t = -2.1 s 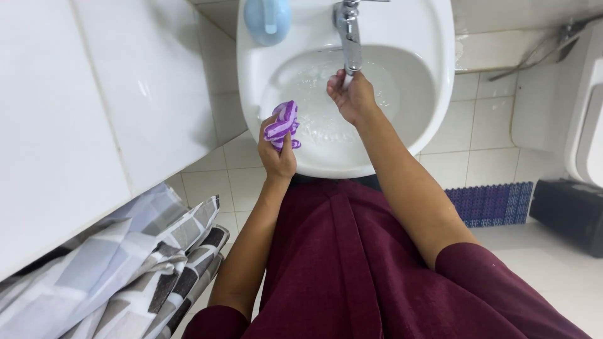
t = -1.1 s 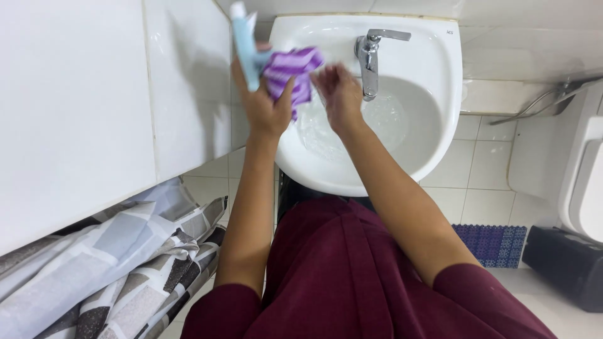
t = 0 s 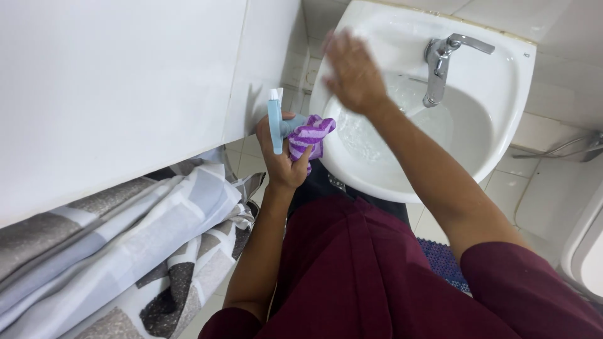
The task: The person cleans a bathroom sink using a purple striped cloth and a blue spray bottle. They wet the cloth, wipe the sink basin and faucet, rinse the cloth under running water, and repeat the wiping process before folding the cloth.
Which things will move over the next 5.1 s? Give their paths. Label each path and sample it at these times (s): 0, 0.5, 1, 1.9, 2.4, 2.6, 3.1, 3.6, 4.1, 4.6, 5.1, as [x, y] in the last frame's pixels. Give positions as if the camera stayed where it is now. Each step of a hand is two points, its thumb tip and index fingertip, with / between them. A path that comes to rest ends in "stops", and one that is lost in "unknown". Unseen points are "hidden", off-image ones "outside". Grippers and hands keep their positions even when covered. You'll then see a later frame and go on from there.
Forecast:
purple striped cloth: [310, 137] [308, 138] [313, 129] [331, 124] [339, 124] [348, 119] [381, 129] [386, 129] [421, 162] [382, 110] [400, 57]
light blue spray bottle: [284, 123] [279, 124] [284, 112] [305, 106] [316, 102] [327, 96] [368, 106] [375, 106] [425, 136] [506, 115] [522, 67]
chrome faucet lever: [472, 43] [472, 43] hidden hidden hidden [470, 50] [472, 49] [452, 60] stops
left hand: [313, 143]/[298, 122] [311, 142]/[291, 116] [318, 134]/[309, 111] [338, 130]/[328, 105] [348, 128]/[333, 96] [359, 122]/[350, 93] [393, 128]/[382, 98] [399, 128]/[390, 98] [430, 161]/[438, 126] [405, 113]/[409, 96] [405, 64]/[414, 27]
right hand: [329, 79]/[334, 46] [314, 126]/[311, 96] [339, 132]/[347, 108] [350, 146]/[351, 129] [499, 108]/[495, 99] [490, 59]/[483, 54] [488, 61]/[482, 47] [447, 80]/[455, 67] [434, 156]/[439, 107] [474, 129]/[505, 93] [482, 74]/[551, 51]

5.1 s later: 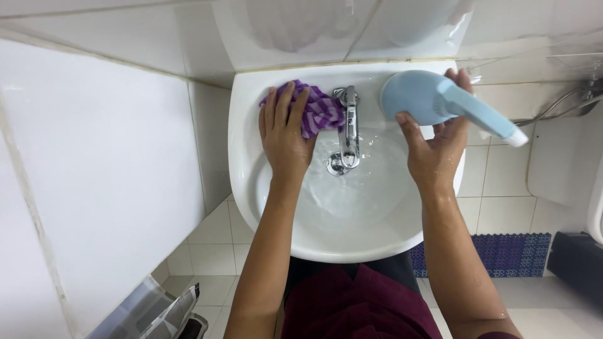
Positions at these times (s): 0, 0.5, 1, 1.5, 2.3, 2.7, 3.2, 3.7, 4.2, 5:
purple striped cloth: [311, 108] [287, 106] [287, 106] [287, 106] [287, 106] [287, 106] [287, 106] [287, 106] [287, 106] [294, 108]
left hand: [313, 122]/[301, 89] [320, 158]/[289, 146] [324, 184]/[323, 157] [325, 193]/[327, 177] [340, 196]/[343, 163] [337, 170]/[336, 165] [298, 177]/[295, 164] [347, 230]/[345, 215] [338, 180]/[336, 158] [296, 133]/[284, 112]
right hand: [393, 119]/[458, 80] [343, 195]/[348, 167] [336, 180]/[334, 152] [348, 195]/[340, 167] [374, 176]/[376, 162] [364, 189]/[374, 157] [326, 218]/[314, 198] [330, 182]/[319, 158] [369, 188]/[374, 171] [369, 205]/[371, 190]

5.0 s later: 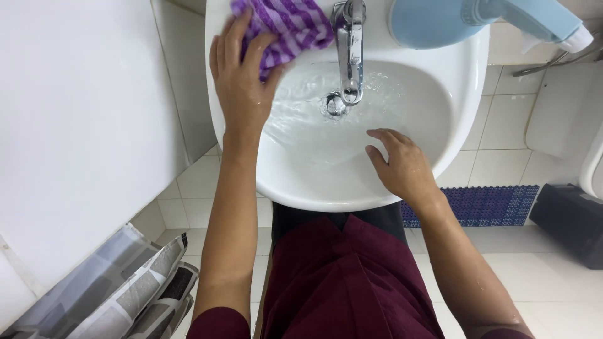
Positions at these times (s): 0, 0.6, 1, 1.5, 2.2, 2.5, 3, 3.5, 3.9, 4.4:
purple striped cloth: [285, 30] [313, 146] [266, 21] [342, 175] [415, 123] [354, 93] [360, 102] [344, 132] [349, 123] [341, 117]
left hand: [287, 61]/[271, 29] [290, 155]/[290, 144] [199, 139]/[198, 130] [202, 134]/[203, 121] [278, 135]/[281, 120] [301, 147]/[290, 123] [325, 141]/[317, 116] [330, 121]/[341, 120] [324, 113]/[317, 112] [327, 113]/[343, 108]
right hand: [370, 148]/[372, 132] [316, 146]/[316, 130] [239, 57]/[227, 20] [332, 205]/[337, 193] [388, 159]/[383, 141] [349, 126]/[346, 97] [344, 136]/[351, 104] [343, 132]/[346, 120] [337, 116]/[332, 109] [330, 110]/[333, 124]

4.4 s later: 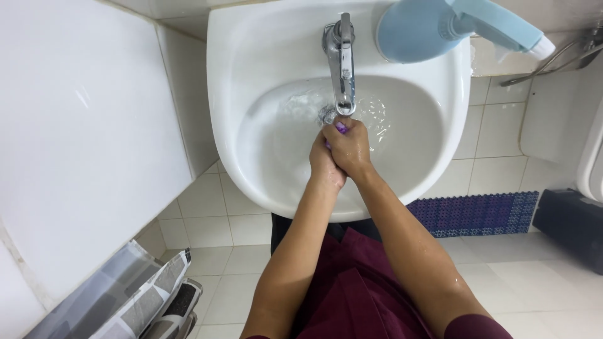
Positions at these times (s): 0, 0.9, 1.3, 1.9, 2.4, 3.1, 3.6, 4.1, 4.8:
purple striped cloth: [337, 132] [352, 136] [363, 137] [365, 139] [330, 175] [350, 184] [334, 165] [350, 167] [360, 192]
left hand: [323, 129]/[338, 123] [324, 141]/[334, 141] [356, 153]/[352, 147] [353, 157]/[346, 147] [325, 180]/[323, 157] [335, 189]/[344, 169] [328, 162]/[327, 157] [337, 185]/[326, 161] [353, 204]/[346, 180]
right hand: [326, 126]/[330, 139] [341, 127]/[345, 133] [354, 122]/[351, 121] [354, 136]/[360, 143] [344, 185]/[344, 151] [367, 171]/[357, 155] [336, 182]/[347, 179] [349, 199]/[353, 182] [363, 192]/[375, 164]

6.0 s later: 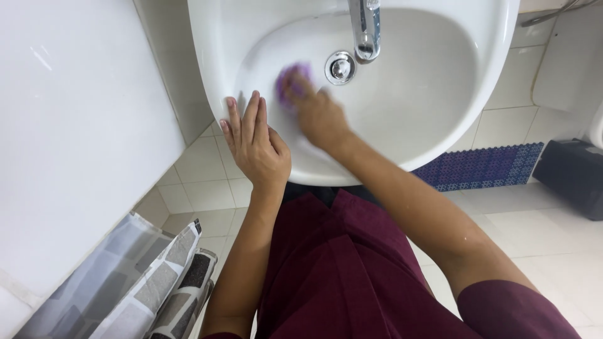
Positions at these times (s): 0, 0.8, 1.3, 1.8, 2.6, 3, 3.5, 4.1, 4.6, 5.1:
purple striped cloth: [295, 85] [322, 118] [397, 72] [337, 122] [358, 102] [386, 61] [353, 53] [340, 53] [322, 65] [330, 119]
left hand: [264, 128]/[262, 101] [268, 130]/[252, 97] [267, 128]/[258, 96] [283, 124]/[267, 90] [330, 132]/[331, 93] [328, 128]/[329, 87] [323, 120]/[313, 74] [314, 93]/[310, 69] [308, 85]/[299, 65] [309, 86]/[300, 63]
right hand: [310, 116]/[287, 93] [325, 131]/[298, 115] [387, 109]/[373, 76] [362, 128]/[337, 100] [366, 120]/[359, 80] [367, 108]/[365, 66] [348, 90]/[334, 58] [337, 89]/[322, 58] [315, 113]/[297, 84] [320, 158]/[306, 131]

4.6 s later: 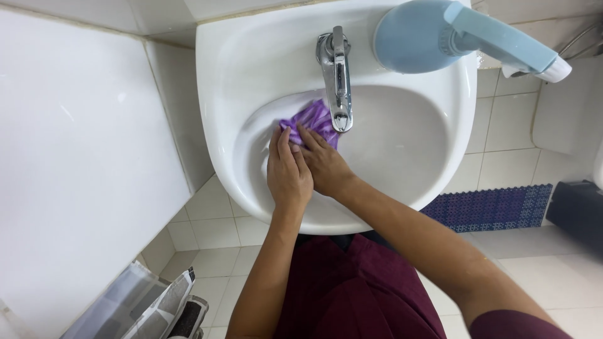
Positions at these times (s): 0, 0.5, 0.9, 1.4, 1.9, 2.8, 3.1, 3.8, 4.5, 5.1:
purple striped cloth: [311, 124] [317, 172] [383, 124] [308, 112] [327, 158] [379, 114] [303, 119] [264, 196] [383, 198] [479, 55]
light blue spray bottle: [443, 39] [443, 39] [443, 39] [443, 39] [443, 39] [443, 39] [443, 39] [443, 39] [443, 39] [439, 118]
left hand: [294, 145]/[287, 128] [295, 146]/[287, 126] [308, 155]/[290, 130] [307, 140]/[295, 120] [302, 115]/[297, 115] [261, 129]/[275, 125] [212, 150]/[199, 128] [192, 152]/[198, 123] [251, 151]/[226, 130] [466, 145]/[415, 82]
right hand: [305, 165]/[289, 140] [307, 208]/[297, 181] [345, 155]/[362, 115] [314, 148]/[299, 126] [312, 196]/[304, 165] [354, 139]/[359, 105] [271, 159]/[272, 124] [270, 217]/[257, 196] [368, 209]/[383, 201] [423, 94]/[431, 59]

